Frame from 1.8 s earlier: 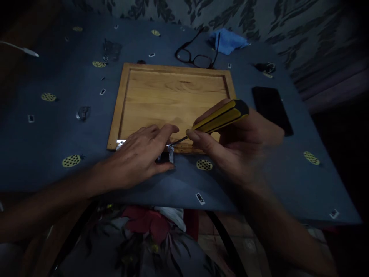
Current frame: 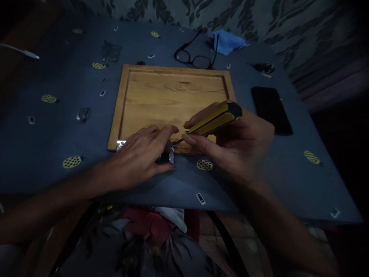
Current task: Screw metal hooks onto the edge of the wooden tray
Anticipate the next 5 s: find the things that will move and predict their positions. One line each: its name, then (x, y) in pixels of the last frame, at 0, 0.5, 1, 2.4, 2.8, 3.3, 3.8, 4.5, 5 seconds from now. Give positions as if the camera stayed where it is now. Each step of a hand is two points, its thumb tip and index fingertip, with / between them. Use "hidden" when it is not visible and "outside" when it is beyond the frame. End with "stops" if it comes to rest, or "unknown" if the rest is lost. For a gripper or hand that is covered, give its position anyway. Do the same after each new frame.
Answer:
yellow and black screwdriver: (208, 124) (208, 129) (217, 121) (210, 125) (219, 119) (210, 121) (209, 121) (208, 127) (209, 128)
right hand: (174, 141)/(192, 131) (178, 143)/(190, 140) (186, 129)/(199, 132) (177, 140)/(192, 138) (183, 132)/(197, 132) (174, 141)/(194, 141) (175, 136)/(191, 128) (187, 132)/(190, 129) (183, 138)/(194, 132)

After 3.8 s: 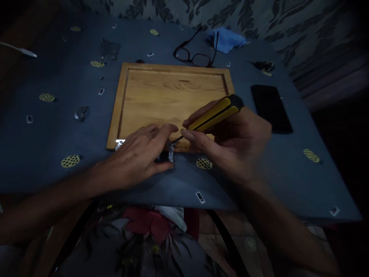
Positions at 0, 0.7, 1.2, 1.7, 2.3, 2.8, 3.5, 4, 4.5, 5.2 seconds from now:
yellow and black screwdriver: (209, 119) (208, 125) (209, 126) (229, 115) (214, 121) (206, 125) (233, 155) (220, 150) (219, 147) (208, 135)
right hand: (174, 135)/(190, 126) (186, 131)/(190, 128) (182, 136)/(194, 130) (203, 114)/(209, 117) (193, 120)/(197, 122) (179, 132)/(193, 127) (216, 159)/(224, 144) (208, 154)/(216, 140) (201, 151)/(208, 138) (181, 136)/(193, 128)

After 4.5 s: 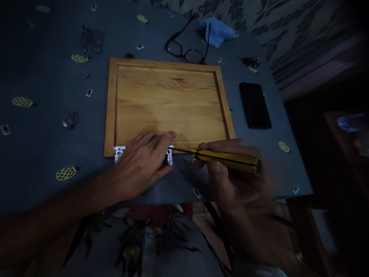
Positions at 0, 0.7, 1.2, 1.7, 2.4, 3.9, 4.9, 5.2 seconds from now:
yellow and black screwdriver: (218, 158) (209, 147) (206, 144) (206, 146) (206, 148) (183, 114) (173, 114) (173, 114)
left hand: (167, 163)/(176, 140) (169, 165)/(176, 140) (168, 164)/(175, 141) (168, 164)/(176, 139) (167, 164)/(176, 139) (155, 169)/(159, 147) (160, 164)/(160, 141) (162, 164)/(159, 140)
right hand: (201, 160)/(208, 149) (183, 148)/(194, 142) (184, 146)/(186, 143) unknown

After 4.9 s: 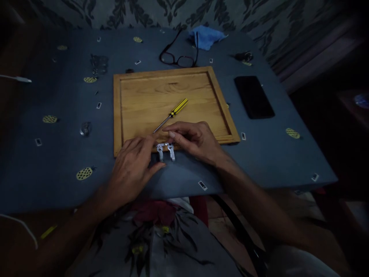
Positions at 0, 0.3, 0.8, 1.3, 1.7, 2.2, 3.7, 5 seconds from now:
left hand: (164, 160)/(161, 139) (166, 160)/(161, 138) (163, 160)/(162, 143) (151, 163)/(145, 128) (152, 166)/(146, 132) (150, 170)/(151, 141) (93, 87)/(91, 92) (160, 97)/(148, 103)
right hand: (168, 134)/(160, 132) (167, 135)/(160, 133) (166, 135)/(160, 134) (167, 135)/(160, 131) (168, 133)/(162, 130) (165, 130)/(163, 133) (190, 105)/(184, 115) (163, 122)/(153, 115)

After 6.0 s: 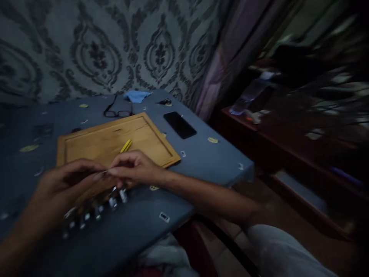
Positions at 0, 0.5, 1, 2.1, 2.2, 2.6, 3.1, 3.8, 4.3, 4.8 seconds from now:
yellow and black screwdriver: (125, 148) (125, 148) (125, 148) (125, 148) (125, 148) (125, 148) (125, 148) (117, 159) (125, 157) (127, 156)
small screw: (105, 173) (105, 173) (117, 183) hidden hidden hidden hidden hidden hidden hidden
right hand: (103, 174)/(108, 176) (106, 173)/(109, 175) (119, 161)/(117, 166) (122, 163)/(118, 169) (122, 163)/(119, 169) (122, 163)/(119, 169) (124, 164)/(119, 169) (124, 163)/(111, 155) (128, 159)/(118, 154) (133, 156)/(126, 154)

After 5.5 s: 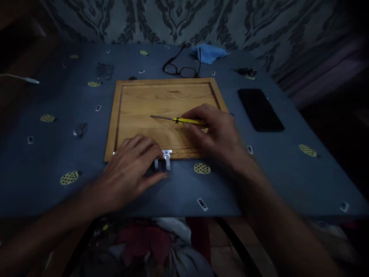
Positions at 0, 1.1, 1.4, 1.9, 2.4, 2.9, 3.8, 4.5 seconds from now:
yellow and black screwdriver: (180, 120) (228, 167) (222, 164) (223, 162) (224, 164) (234, 170) (228, 165) (229, 166)
left hand: (165, 170)/(162, 160) (169, 168)/(166, 160) (169, 168)/(166, 160) (170, 169)/(168, 157) (170, 168)/(172, 154) (170, 168)/(171, 151) stops
right hand: (184, 123)/(181, 121) (236, 158)/(239, 163) (225, 155)/(232, 161) (227, 155)/(233, 160) (227, 155)/(234, 160) (240, 160)/(244, 165) (233, 158)/(238, 161) (237, 159)/(240, 162)

